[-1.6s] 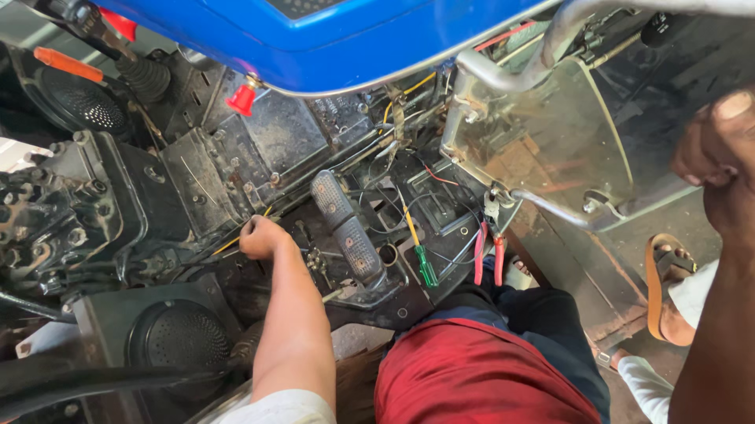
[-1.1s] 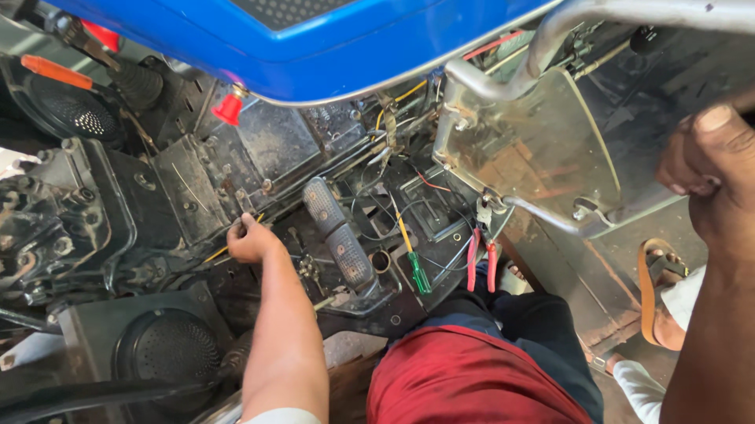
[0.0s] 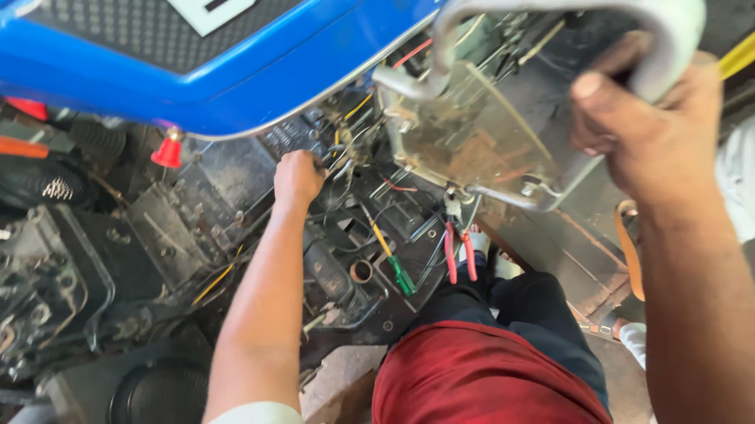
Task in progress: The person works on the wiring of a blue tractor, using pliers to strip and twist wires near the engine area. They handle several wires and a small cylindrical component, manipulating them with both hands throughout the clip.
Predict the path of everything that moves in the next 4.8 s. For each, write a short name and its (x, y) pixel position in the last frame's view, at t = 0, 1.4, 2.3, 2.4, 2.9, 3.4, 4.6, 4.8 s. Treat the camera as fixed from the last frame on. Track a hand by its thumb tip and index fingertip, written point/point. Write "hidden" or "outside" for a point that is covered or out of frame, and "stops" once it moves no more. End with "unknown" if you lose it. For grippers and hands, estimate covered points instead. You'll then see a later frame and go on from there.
bundle of thin electrical wires: (342, 163) (344, 153) (339, 171) (340, 169) (345, 182) (350, 178) hidden hidden
left hand: (327, 172)/(323, 164) (345, 165)/(338, 162) (338, 164)/(343, 156) (339, 169)/(345, 158) (306, 145)/(328, 158) (339, 149)/(336, 163) unknown
right hand: (585, 84)/(604, 104) (601, 70)/(621, 97) (609, 57)/(633, 86) (609, 53)/(635, 89) (621, 72)/(643, 98) (625, 63)/(640, 85) (516, 113)/(521, 77) (586, 111)/(591, 118)

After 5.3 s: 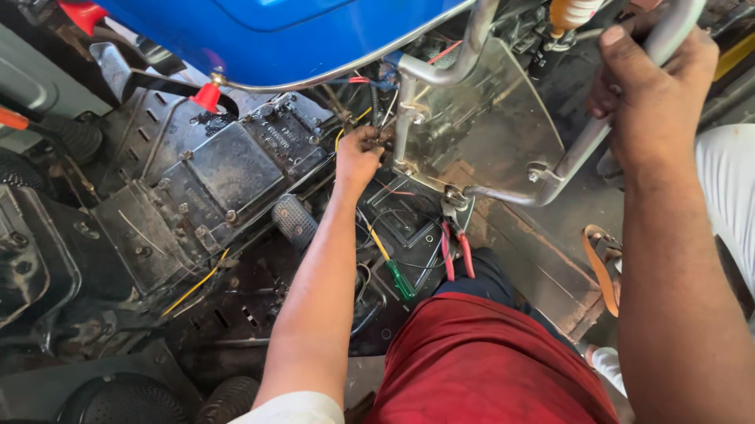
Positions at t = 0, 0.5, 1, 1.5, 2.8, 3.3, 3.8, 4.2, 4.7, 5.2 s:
left hand: (380, 152)/(382, 138) (381, 142)/(377, 131) (377, 137)/(375, 128) (366, 131)/(367, 126) (374, 140)/(369, 121) unknown
right hand: (611, 33)/(626, 46) (553, 107)/(623, 88) (387, 196)/(389, 174) (379, 140)/(378, 131) (381, 132)/(384, 130) (403, 165)/(403, 162) (385, 177)/(384, 173) (392, 183)/(390, 173) (387, 189)/(384, 181) (386, 192)/(384, 185)

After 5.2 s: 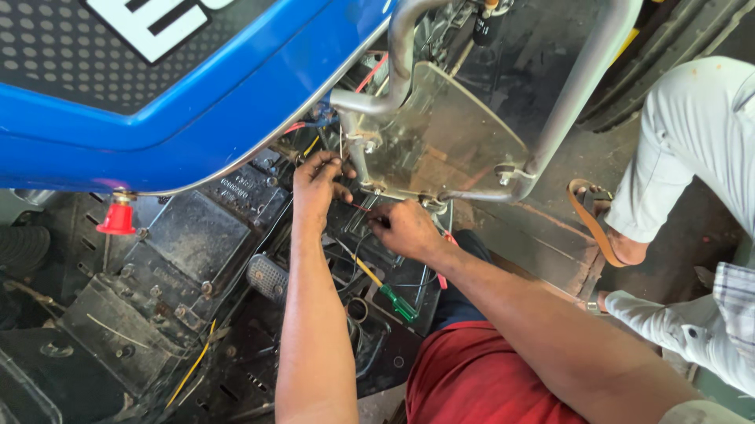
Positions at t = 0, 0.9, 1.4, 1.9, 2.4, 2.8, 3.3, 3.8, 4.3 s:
left hand: (335, 161)/(342, 161) (333, 173)/(339, 174) (342, 176)/(338, 173) (340, 185)/(342, 184) (335, 178)/(333, 168) (336, 176)/(334, 170) (329, 175)/(325, 158) (335, 172)/(333, 166) (345, 185)/(346, 179)
right hand: (374, 227)/(369, 218) (361, 187)/(353, 176) (361, 184)/(357, 175) (335, 165)/(343, 165) (345, 167)/(345, 160) (347, 170)/(348, 162) (349, 181)/(343, 171) (343, 187)/(336, 177) (351, 175)/(345, 171)

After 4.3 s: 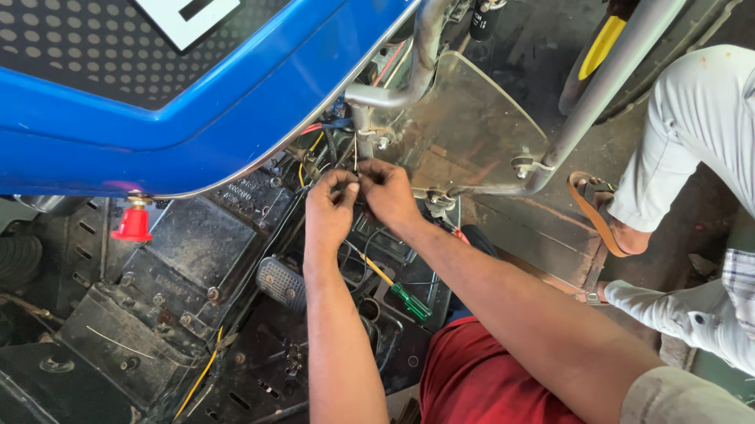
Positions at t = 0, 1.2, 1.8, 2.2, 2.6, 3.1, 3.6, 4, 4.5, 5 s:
left hand: (355, 187)/(356, 180) (345, 173)/(338, 157) (356, 193)/(357, 189) (349, 187)/(348, 178) (341, 177)/(334, 159) (344, 181)/(340, 175) (359, 197)/(359, 191) (362, 200)/(362, 192) (345, 187)/(344, 168) (347, 185)/(342, 166)
right hand: (361, 176)/(354, 172) (361, 186)/(350, 172) (364, 180)/(354, 172) (371, 172)/(372, 168) (371, 168)/(370, 172) (363, 190)/(351, 177) (373, 180)/(363, 174) (369, 184)/(365, 186) (355, 192)/(361, 170) (348, 186)/(363, 178)

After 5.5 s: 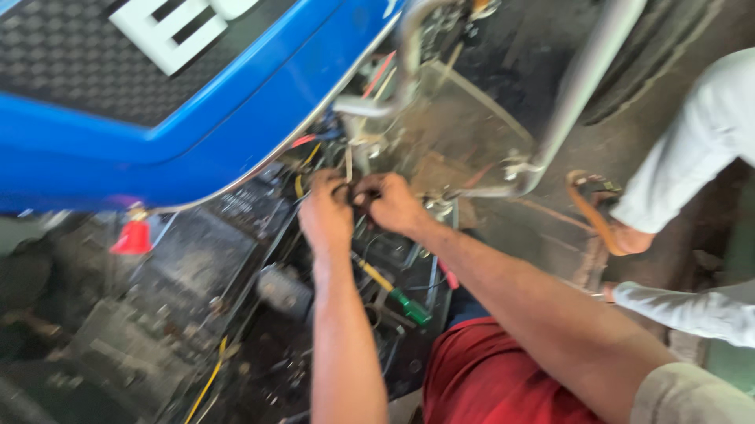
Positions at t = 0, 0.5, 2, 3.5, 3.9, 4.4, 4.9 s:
bundle of thin electrical wires: (349, 191) (330, 196) (333, 192) stops
left hand: (344, 188)/(336, 175) (324, 195)/(316, 184) (337, 189)/(331, 178) (325, 191)/(331, 175) (329, 192)/(330, 172) (329, 194)/(330, 177) (326, 203)/(338, 180)
right hand: (361, 200)/(355, 201) (345, 218)/(351, 224) (382, 221)/(378, 211) (338, 185)/(342, 192) (340, 194)/(348, 188) (346, 196)/(354, 191) (345, 192)/(346, 194)

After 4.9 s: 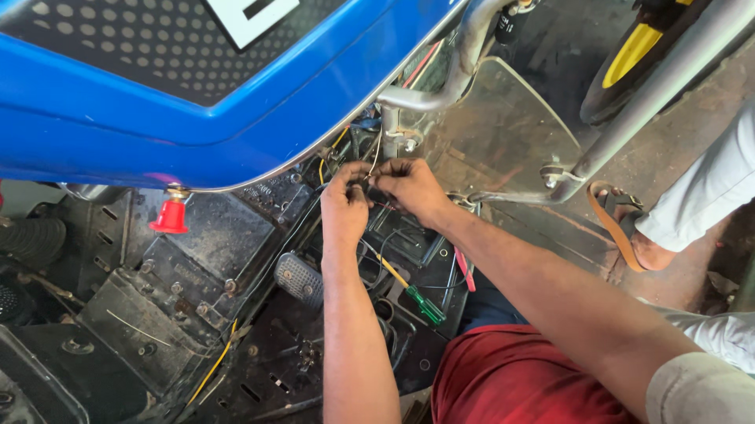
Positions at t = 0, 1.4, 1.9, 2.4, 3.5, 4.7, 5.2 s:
bundle of thin electrical wires: (368, 181) (374, 189) (376, 195) (368, 186) (362, 169) (379, 184) (384, 194)
left hand: (354, 192)/(369, 168) (368, 198)/(371, 191) (372, 195)/(375, 187) (363, 196)/(355, 177) (357, 168)/(351, 148) (359, 173)/(357, 159) (381, 200)/(374, 185)
right hand: (375, 181)/(376, 184) (379, 162)/(377, 172) (378, 195)/(376, 186) (382, 180)/(382, 178) (362, 176)/(358, 157) (395, 199)/(379, 181) (404, 208)/(395, 187)

